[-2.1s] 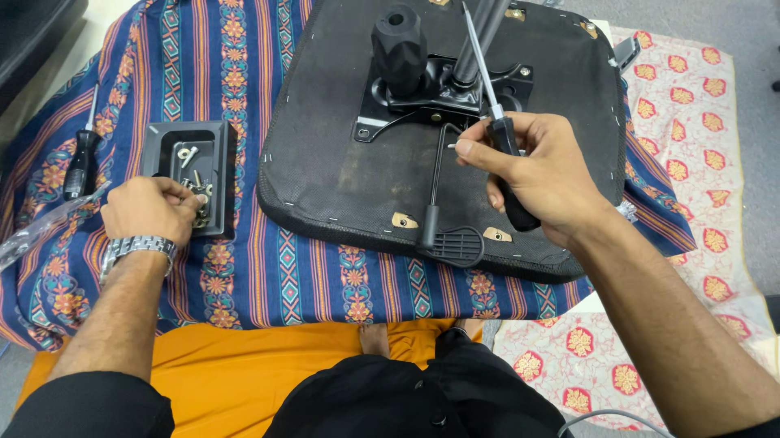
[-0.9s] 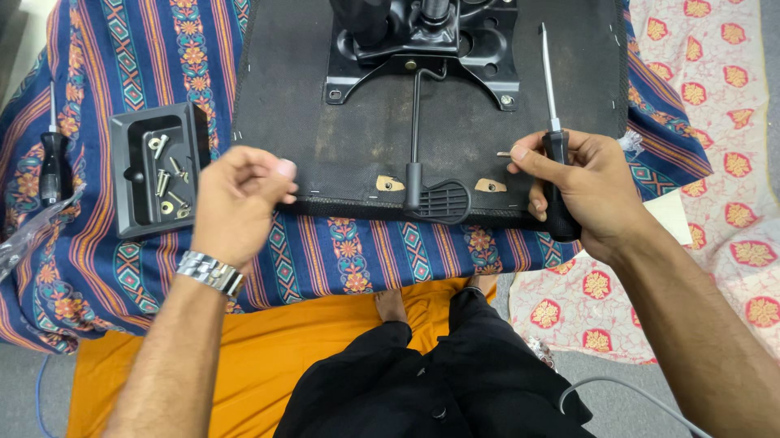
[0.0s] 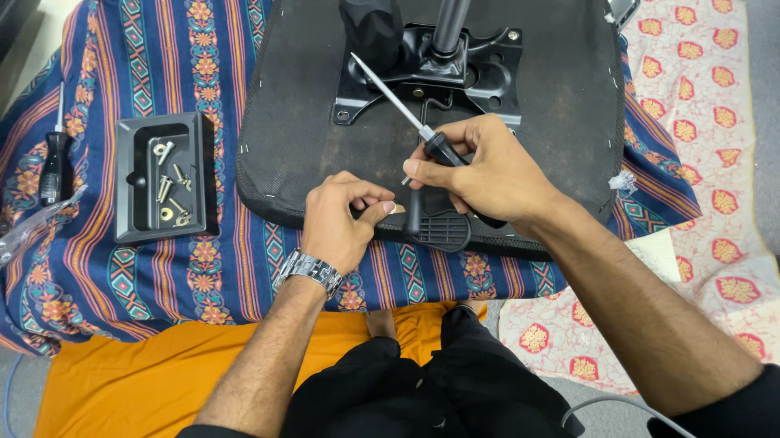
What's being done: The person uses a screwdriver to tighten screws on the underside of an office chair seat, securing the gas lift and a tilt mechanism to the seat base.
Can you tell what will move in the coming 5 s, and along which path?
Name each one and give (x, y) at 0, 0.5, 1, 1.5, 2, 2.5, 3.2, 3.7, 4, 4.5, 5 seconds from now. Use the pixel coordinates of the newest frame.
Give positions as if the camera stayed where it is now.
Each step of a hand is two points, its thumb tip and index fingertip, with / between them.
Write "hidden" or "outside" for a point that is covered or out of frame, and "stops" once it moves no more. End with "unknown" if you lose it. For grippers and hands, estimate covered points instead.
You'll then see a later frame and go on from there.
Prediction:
black-handled screwdriver: (438, 144) (390, 153) (388, 160) (385, 159) (385, 168) (427, 116) (438, 127) (433, 124) (434, 118) (438, 119) (442, 123)
small metal screw: (406, 180) (380, 195) stops
left hand: (391, 205)/(390, 193) (380, 204)/(376, 183) (380, 212)/(379, 191) (387, 208)/(380, 193) (398, 203)/(376, 194) (394, 206)/(390, 192) (391, 203)/(386, 192) (393, 206)/(385, 196) (396, 204)/(383, 202) stops
right hand: (405, 169)/(410, 173) (390, 191)/(396, 171) (392, 197)/(396, 162) (395, 191)/(396, 155) (380, 196)/(396, 159) (444, 144)/(444, 104) (439, 132)/(455, 59) (423, 123)/(458, 55) (407, 121)/(453, 55) (411, 124)/(455, 85) (414, 127)/(453, 83)

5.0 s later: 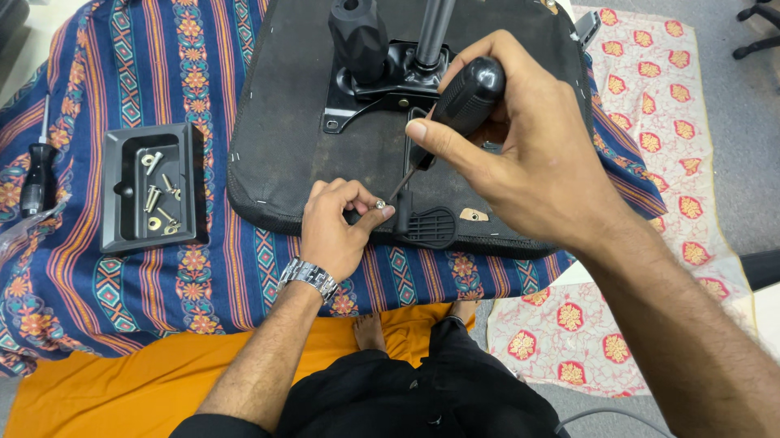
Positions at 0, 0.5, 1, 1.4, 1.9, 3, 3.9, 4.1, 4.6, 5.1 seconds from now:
black-handled screwdriver: (441, 127) (429, 136) (422, 136) (423, 138) (411, 145) (407, 154) (400, 131) (393, 140) (412, 138) (415, 148)
right hand: (415, 130)/(451, 91) (409, 146)/(433, 96) (400, 163)/(415, 111) (412, 171)/(410, 115) (394, 182)/(412, 145) (373, 201)/(370, 171) (378, 177)/(374, 146) (373, 182)/(403, 165) (391, 187)/(388, 158) (373, 188)/(393, 160)

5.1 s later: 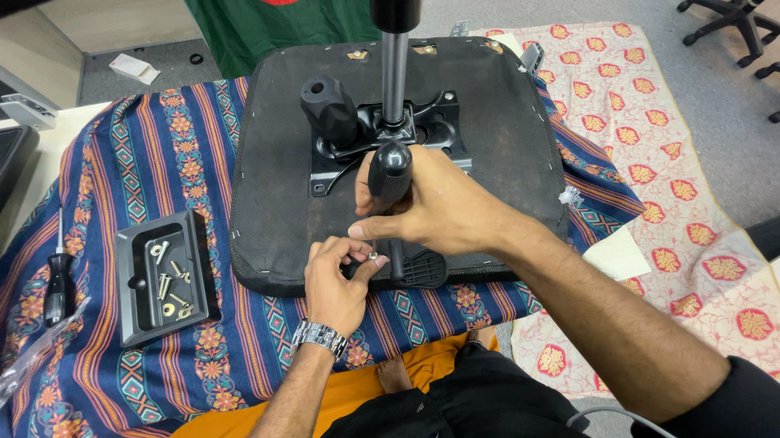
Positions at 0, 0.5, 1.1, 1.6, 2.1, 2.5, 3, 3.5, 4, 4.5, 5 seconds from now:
black-handled screwdriver: (385, 195) (371, 191) (377, 201) (371, 193) (366, 187) (361, 187) (360, 189) (380, 190) (372, 190) (370, 199) (376, 195)
left hand: (383, 261)/(370, 255) (385, 263)/(372, 254) (384, 261)/(371, 255) (373, 262)/(360, 215) (373, 198)/(346, 168) (358, 189)/(357, 162) (381, 199)/(354, 162) (380, 209)/(357, 178) (380, 207)/(362, 186) (386, 215)/(370, 197) (383, 220)/(365, 187)
right hand: (354, 238)/(369, 209) (348, 233)/(374, 200) (353, 245)/(379, 219) (350, 238)/(370, 204) (352, 222)/(363, 192) (356, 234)/(352, 208) (370, 231)/(353, 189) (375, 238)/(354, 187) (371, 239)/(350, 200) (368, 245)/(350, 209) (360, 254)/(345, 213)

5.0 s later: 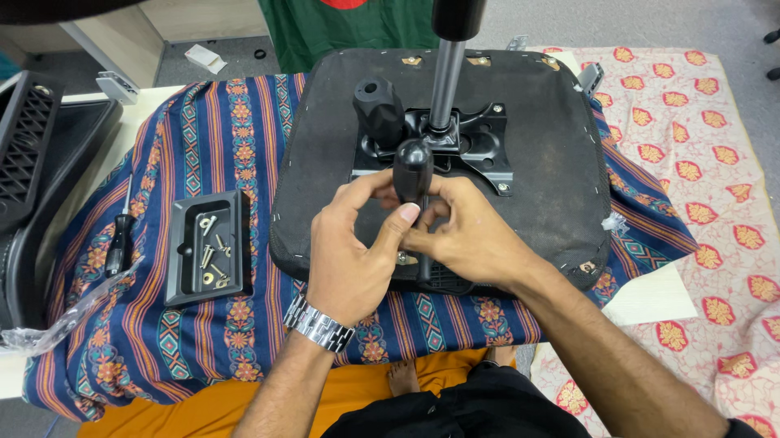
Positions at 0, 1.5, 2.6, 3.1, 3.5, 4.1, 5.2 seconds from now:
black-handled screwdriver: (412, 187) (409, 187) (405, 191) (391, 189) (397, 197) stops
left hand: (416, 211)/(403, 179) (423, 214)/(396, 180) (406, 163)/(409, 144) (415, 172)/(406, 140) (407, 164)/(405, 137) (387, 161)/(388, 149) (412, 179)/(390, 156)
right hand: (390, 241)/(381, 202) (390, 229)/(385, 194) (388, 232)/(404, 212) (392, 233)/(412, 212) (388, 240)/(404, 211) (386, 237)/(388, 206) (391, 232)/(400, 199)

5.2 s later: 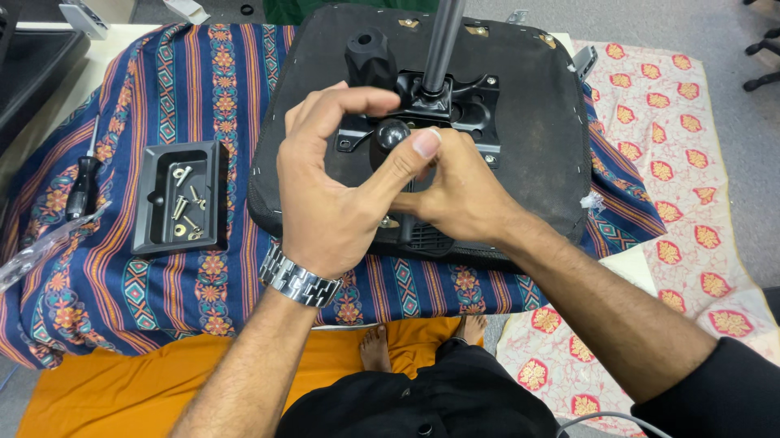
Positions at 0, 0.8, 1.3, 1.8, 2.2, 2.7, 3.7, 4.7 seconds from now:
black-handled screwdriver: (390, 158) (399, 140) (391, 134) (404, 144) (401, 142) (407, 141) (396, 152) (383, 148)
left hand: (415, 133)/(392, 109) (423, 121)/(395, 90) (416, 118)/(396, 83) (419, 131)/(422, 93) (425, 131)/(419, 102) (423, 136)/(412, 97) (429, 146)/(404, 111) (394, 136)/(389, 111)
right hand: (381, 197)/(394, 165) (388, 183)/(391, 162) (387, 183)/(406, 159) (390, 193)/(396, 162) (383, 179)/(384, 158) (394, 196)/(408, 178) (391, 185)/(400, 162) (373, 202)/(390, 173)

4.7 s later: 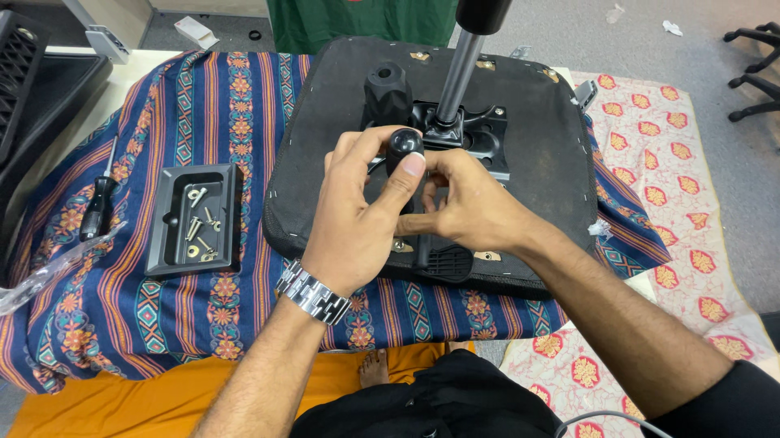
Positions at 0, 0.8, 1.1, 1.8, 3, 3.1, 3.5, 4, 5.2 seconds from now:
black-handled screwdriver: (403, 173) (404, 170) (403, 169) (409, 174) (401, 177) (398, 181) (396, 179) (401, 177) (437, 167)
left hand: (418, 163)/(411, 139) (422, 164)/(406, 130) (402, 146)/(403, 131) (409, 148)/(407, 121) (413, 140)/(414, 104) (416, 145)/(403, 118) (414, 141)/(398, 118) (410, 142)/(411, 122) (376, 211)/(361, 190)
right hand: (392, 224)/(408, 196) (391, 211)/(401, 176) (392, 214)/(392, 188) (391, 214)/(397, 191) (392, 219)/(394, 199) (389, 220)/(401, 195) (384, 220)/(397, 189) (380, 219)/(394, 196) (424, 180)/(428, 155)

